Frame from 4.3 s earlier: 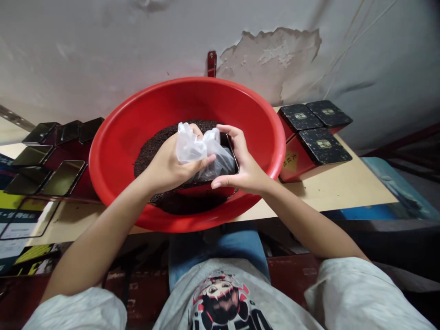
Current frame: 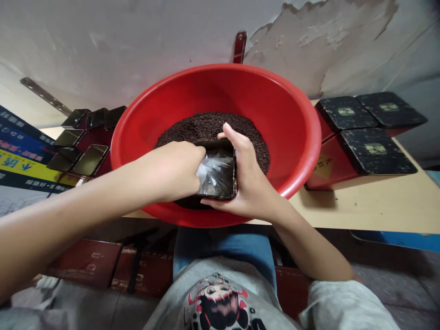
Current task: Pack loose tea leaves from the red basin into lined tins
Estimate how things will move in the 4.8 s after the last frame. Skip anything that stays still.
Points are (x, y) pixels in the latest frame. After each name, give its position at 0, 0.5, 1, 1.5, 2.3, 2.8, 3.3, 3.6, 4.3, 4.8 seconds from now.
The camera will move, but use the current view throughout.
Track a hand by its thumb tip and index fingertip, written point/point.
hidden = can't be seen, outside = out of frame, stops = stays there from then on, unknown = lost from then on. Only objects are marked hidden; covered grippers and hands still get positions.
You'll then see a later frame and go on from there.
red rectangular tin: (213, 172) (215, 170) (214, 170) (213, 168) (224, 169) (231, 166) (228, 168) (215, 163) (203, 172) (196, 170)
clear plastic liner bag: (214, 174) (218, 168) (209, 172) (205, 164) (211, 158) (229, 153) (224, 157) (214, 154) hidden hidden
black and gold tin lid: hidden hidden hidden hidden hidden hidden hidden (96, 203) (188, 142) (196, 145)
left hand: (197, 174)/(200, 172) (201, 169)/(203, 172) (197, 167)/(199, 167) (202, 186)/(208, 164) (152, 184)/(153, 173) unknown
right hand: (202, 206)/(213, 126) (222, 200)/(215, 150) (225, 172)/(199, 174) (210, 193)/(209, 176) (217, 181)/(226, 178) (270, 143)/(269, 126) (233, 193)/(247, 124) (213, 182)/(256, 109) (193, 186)/(226, 113) (219, 138)/(218, 119)

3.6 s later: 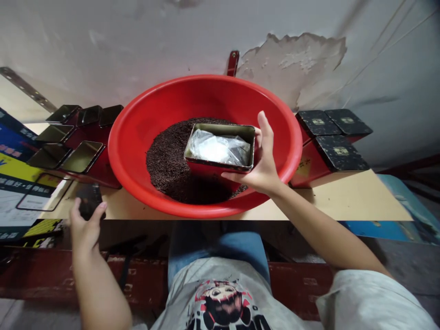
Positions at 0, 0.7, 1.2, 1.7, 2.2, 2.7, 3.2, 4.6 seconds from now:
red rectangular tin: (220, 156) (207, 165) (201, 164) (200, 164) (204, 178) (203, 177) (195, 167) (264, 139)
black and gold tin lid: (89, 200) (197, 135) (202, 140) (201, 139) (205, 183) (207, 197) (195, 166) (282, 117)
left hand: (106, 198)/(81, 194) (218, 146)/(188, 123) (188, 125)/(186, 111) (183, 123)/(192, 116) (182, 143)/(190, 141) (178, 162)/(190, 158) (172, 160)/(168, 132) (203, 194)/(190, 157)
right hand: (219, 172)/(258, 109) (201, 176)/(231, 113) (226, 133)/(222, 119) (227, 119)/(219, 127) (219, 144)/(211, 147) (215, 161)/(210, 158) (208, 154)/(204, 129) (252, 186)/(283, 119)

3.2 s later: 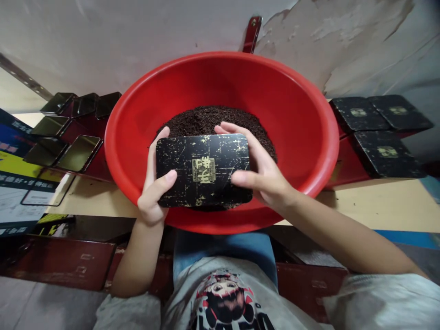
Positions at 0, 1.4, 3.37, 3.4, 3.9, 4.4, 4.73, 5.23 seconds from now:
red rectangular tin: (204, 174) (321, 146) (425, 161) (426, 162) (427, 157) stops
black and gold tin lid: (203, 171) (365, 112) (439, 149) (439, 149) (434, 152) stops
red rectangular tin: (86, 158) (86, 158) (86, 158) (86, 158) (86, 158) (89, 159) (84, 173) (24, 126)
rectangular metal tin rim: (79, 153) (79, 153) (79, 153) (79, 153) (79, 153) (82, 156) (76, 170) outside
left hand: (177, 171)/(170, 131) (218, 222)/(200, 170) (225, 201)/(228, 193) (226, 202)/(229, 194) (109, 178)/(108, 175) (106, 162)/(104, 170) (103, 175)/(99, 182) (134, 215)/(124, 241)
right hand: (227, 168)/(217, 127) (294, 221)/(350, 118) outside/(413, 177) outside/(414, 175) (265, 194)/(254, 181) (210, 164)/(209, 155) (215, 158)/(215, 153) (204, 173)/(207, 68)

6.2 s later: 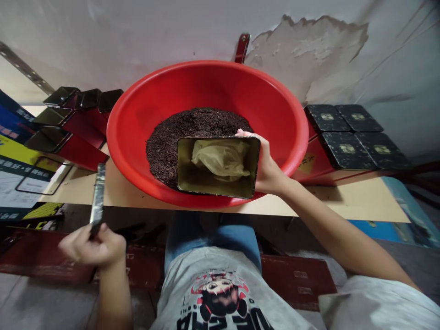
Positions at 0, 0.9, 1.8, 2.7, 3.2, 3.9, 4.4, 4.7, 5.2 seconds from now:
red plastic basin: (207, 134) (207, 134) (206, 136) (214, 150) stops
red rectangular tin: (218, 167) (209, 155) (220, 105) (204, 132) (203, 139) (203, 119) (204, 123) (203, 135) (202, 140)
clear plastic liner bag: (219, 159) (209, 151) (220, 113) (200, 129) (205, 126) (212, 122) (215, 116) (207, 114) (206, 124)
right hand: (230, 192)/(244, 135) (217, 168)/(223, 126) (222, 139)/(243, 97) (216, 139)/(220, 108) (215, 140)/(213, 114) (214, 137)/(213, 99) (213, 97)/(213, 116) (219, 87)/(215, 113) (210, 114)/(211, 120)

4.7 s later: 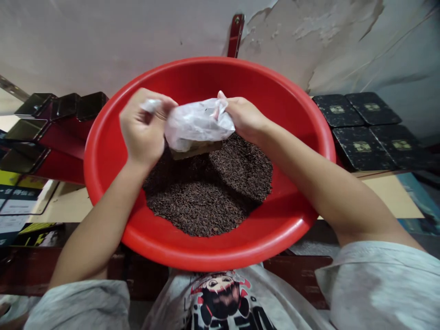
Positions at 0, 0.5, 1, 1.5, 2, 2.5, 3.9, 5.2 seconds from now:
red rectangular tin: (197, 145) (196, 151) (196, 151) (216, 148) (209, 129) (202, 130) (199, 131) (201, 126)
clear plastic liner bag: (198, 124) (199, 134) (198, 132) (216, 130) (206, 113) (198, 106) (197, 108) (204, 107)
left hand: (174, 101)/(179, 113) (187, 143)/(177, 138) (167, 111)/(173, 118) (209, 169)/(204, 132) (199, 152)/(183, 98) (192, 137)/(170, 120) (187, 136)/(180, 128) (191, 133)/(190, 138)
right hand: (211, 89)/(208, 120) (202, 122)/(205, 127) (216, 118)/(213, 123) (235, 116)/(237, 109) (227, 111)/(221, 97) (224, 105)/(229, 110) (214, 122)/(228, 121) (219, 108)/(220, 98)

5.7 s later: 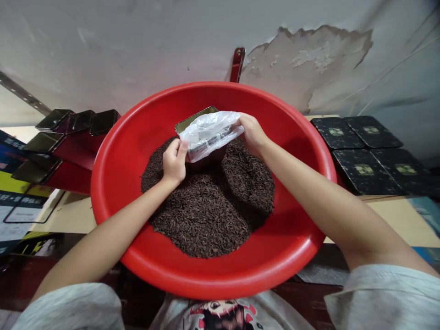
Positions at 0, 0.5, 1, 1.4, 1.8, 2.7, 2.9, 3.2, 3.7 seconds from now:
red rectangular tin: (203, 140) (203, 140) (203, 140) (203, 140) (203, 140) (208, 149) (210, 148) (208, 148) (197, 147)
clear plastic liner bag: (210, 134) (210, 142) (213, 153) (212, 155) (206, 152) (209, 135) (210, 133) (208, 131) (198, 126)
left hand: (189, 144)/(182, 154) (179, 150)/(181, 140) (177, 164)/(184, 159) (199, 159)/(190, 157) (183, 135)/(178, 146) (200, 159)/(184, 144) (198, 153)/(181, 143) (197, 148)/(179, 146) (183, 137)/(173, 150)
right hand: (233, 121)/(233, 124) (235, 136)/(231, 134) (230, 132)/(233, 136) (232, 129)/(232, 127) (230, 128)/(231, 125) (228, 130)/(237, 134) (233, 129)/(240, 130) (233, 135)/(233, 135) (221, 147)/(225, 146)

